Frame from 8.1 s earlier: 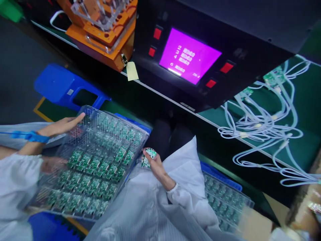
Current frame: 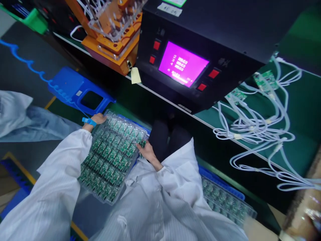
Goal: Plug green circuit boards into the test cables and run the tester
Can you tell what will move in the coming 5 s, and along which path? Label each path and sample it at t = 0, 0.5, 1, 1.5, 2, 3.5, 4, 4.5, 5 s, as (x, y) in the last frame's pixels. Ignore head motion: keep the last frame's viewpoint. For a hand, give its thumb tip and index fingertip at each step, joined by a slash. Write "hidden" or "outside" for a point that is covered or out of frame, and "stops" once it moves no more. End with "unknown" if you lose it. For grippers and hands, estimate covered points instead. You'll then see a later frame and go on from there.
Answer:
bunch of green circuit boards: (144, 143) (144, 142) (145, 152) (171, 161) (253, 192) (297, 176) (294, 176) outside outside
clear plastic tray of circuit boards: (110, 157) (111, 158) (109, 163) (141, 142) stops
white test cable: (268, 164) (268, 164) (268, 164) (268, 164) (268, 164) (268, 164) (268, 164) (268, 164) (270, 157)
left hand: (110, 115)/(106, 117) (110, 120)/(106, 121) (110, 122)/(107, 120) (163, 157)/(162, 150) (257, 213)/(234, 189) (309, 170)/(283, 159) (313, 170)/(281, 149) unknown
right hand: (136, 144)/(140, 142) (138, 142)/(142, 140) (139, 145)/(143, 145) (171, 154)/(168, 145) (255, 198)/(276, 180) outside/(300, 166) outside/(301, 170) outside outside

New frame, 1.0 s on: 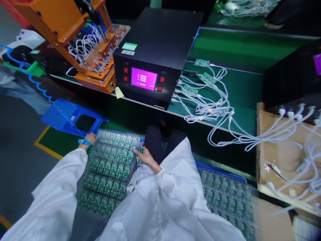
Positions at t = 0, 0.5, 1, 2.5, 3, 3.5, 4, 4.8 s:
bunch of green circuit boards: (140, 155) (157, 148) (204, 145) (228, 129) (226, 129) (240, 131) (231, 113) (248, 107)
clear plastic tray of circuit boards: (108, 172) (130, 138) stops
left hand: (105, 135)/(102, 135) (149, 145)/(150, 144) (209, 156)/(198, 150) (229, 121)/(224, 122) (230, 120)/(220, 117) unknown
right hand: (134, 150)/(138, 150) (155, 141)/(153, 138) (203, 146)/(214, 133) (242, 123)/(230, 123) (238, 126)/(231, 125) (246, 129)/(248, 123) (261, 126)/(252, 122) (223, 124)/(220, 124)

